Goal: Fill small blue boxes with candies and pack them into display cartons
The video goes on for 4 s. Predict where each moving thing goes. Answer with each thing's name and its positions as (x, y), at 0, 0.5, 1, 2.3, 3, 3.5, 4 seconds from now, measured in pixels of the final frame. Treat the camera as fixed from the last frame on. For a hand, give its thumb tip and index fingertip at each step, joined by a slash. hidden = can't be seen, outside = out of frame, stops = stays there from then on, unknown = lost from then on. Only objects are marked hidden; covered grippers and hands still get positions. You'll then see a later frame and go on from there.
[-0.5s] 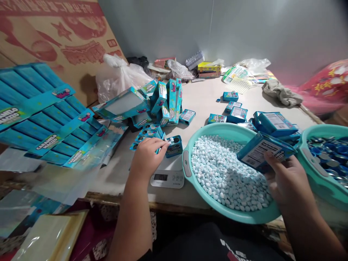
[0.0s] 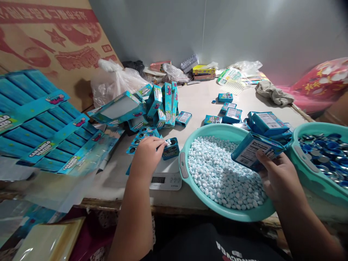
small blue candy box: (170, 149) (170, 149) (170, 149) (150, 161) (139, 167) (142, 162) (142, 162)
small blue candy box: (257, 152) (258, 153) (258, 153) (260, 153) (264, 154) (264, 155) (232, 169)
left hand: (166, 143)/(168, 143) (161, 127)/(171, 124) (158, 138)/(153, 126) (147, 149)/(138, 139) (133, 149)/(133, 157) (128, 144)/(123, 142) (237, 180)/(230, 156)
right hand: (256, 150)/(260, 146) (258, 151)/(262, 147) (258, 150)/(261, 146) (258, 150)/(261, 146) (261, 154)/(264, 147) (257, 156)/(263, 147) (232, 181)/(233, 162)

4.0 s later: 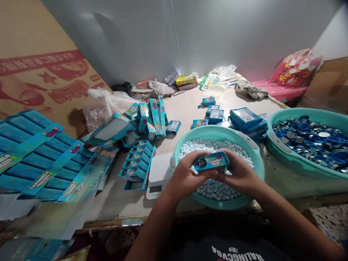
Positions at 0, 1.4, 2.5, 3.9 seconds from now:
small blue candy box: (210, 163) (156, 158) stops
left hand: (214, 172)/(208, 152) (178, 116)/(172, 115) (200, 129)/(191, 120) (196, 140)/(192, 135)
right hand: (212, 173)/(212, 157) (205, 181)/(199, 158) (209, 143)/(208, 142) (196, 142)/(197, 150)

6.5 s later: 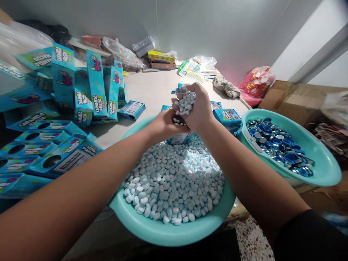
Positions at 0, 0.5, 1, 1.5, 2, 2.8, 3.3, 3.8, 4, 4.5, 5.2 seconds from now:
small blue candy box: (179, 130) (179, 130) (179, 132) (180, 128) (181, 128) (177, 123) (157, 126) (159, 131) (158, 129) (158, 130) (161, 139)
handful of pale blue candies: (185, 103) (184, 107) (180, 115) hidden hidden hidden hidden hidden hidden hidden hidden
handful of pale blue candies: hidden hidden hidden hidden hidden hidden hidden hidden hidden (177, 125) (166, 106)
left hand: (194, 130)/(190, 121) (192, 130)/(188, 122) (191, 132)/(191, 122) (184, 131)/(180, 118) (185, 127)/(176, 117) (175, 132)/(174, 125) (158, 136)/(158, 127) (156, 137)/(159, 126) (156, 136)/(158, 128) (160, 140)/(157, 137) (164, 148)/(161, 142)
right hand: (185, 84)/(179, 90) (183, 83)/(181, 92) (182, 81)/(181, 98) (186, 111)/(190, 116) (189, 114)/(192, 119) (186, 99)/(183, 98) (166, 142)/(168, 148) (151, 160)/(156, 159) (148, 163)/(149, 157) (156, 113)/(167, 119) (152, 82)/(157, 89)

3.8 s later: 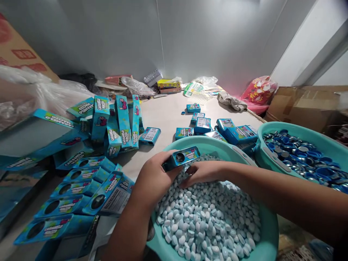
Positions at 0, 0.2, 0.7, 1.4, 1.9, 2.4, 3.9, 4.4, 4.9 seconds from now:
small blue candy box: (183, 159) (183, 157) (183, 158) (186, 167) (185, 166) (186, 166) (186, 165) (187, 162) (180, 163)
handful of pale blue candies: hidden hidden (208, 158) (193, 139) (192, 143) (192, 139) hidden hidden hidden
left hand: (182, 165)/(182, 154) (182, 164)/(181, 155) (187, 169)/(182, 164) (191, 176)/(187, 169) (191, 175)/(186, 170) (191, 176)/(184, 171) (190, 176)/(188, 169) (188, 172)/(182, 170) (187, 171)/(184, 164)
right hand: (180, 189)/(182, 186) (180, 194)/(176, 185) (189, 151)/(195, 152) (182, 123)/(183, 125) (183, 120)/(182, 127) (186, 123)/(184, 128) (185, 130)/(187, 142) (179, 142)/(193, 148) (181, 154)/(189, 158)

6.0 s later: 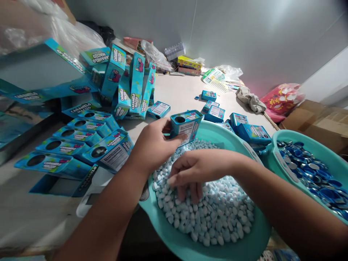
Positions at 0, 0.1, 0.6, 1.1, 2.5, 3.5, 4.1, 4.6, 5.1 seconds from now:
right hand: (170, 186)/(178, 189) (178, 167)/(186, 171) (183, 233)/(200, 243) (184, 161)/(198, 171) (193, 156)/(195, 159) (192, 171)/(196, 169) (155, 196)/(154, 205) (186, 156)/(186, 160) (173, 153)/(169, 154)

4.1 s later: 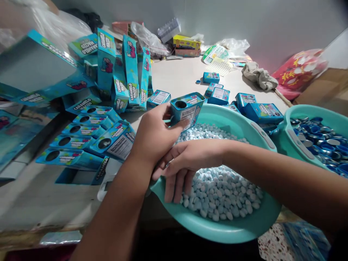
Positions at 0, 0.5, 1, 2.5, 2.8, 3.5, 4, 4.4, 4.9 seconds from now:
small blue candy box: (187, 110) (186, 110) (182, 104) (187, 105) (183, 102) (184, 108) (181, 104) (182, 106) (187, 111)
left hand: (188, 120)/(183, 115) (188, 120)/(181, 116) (183, 117)/(178, 114) (190, 119)/(180, 111) (189, 118)/(175, 116) (191, 123)/(180, 119) (185, 113)/(176, 109) (186, 115)/(178, 111) (187, 121)/(182, 116)
right hand: (161, 180)/(161, 188) (190, 142)/(190, 146) (176, 139)/(172, 141) unknown

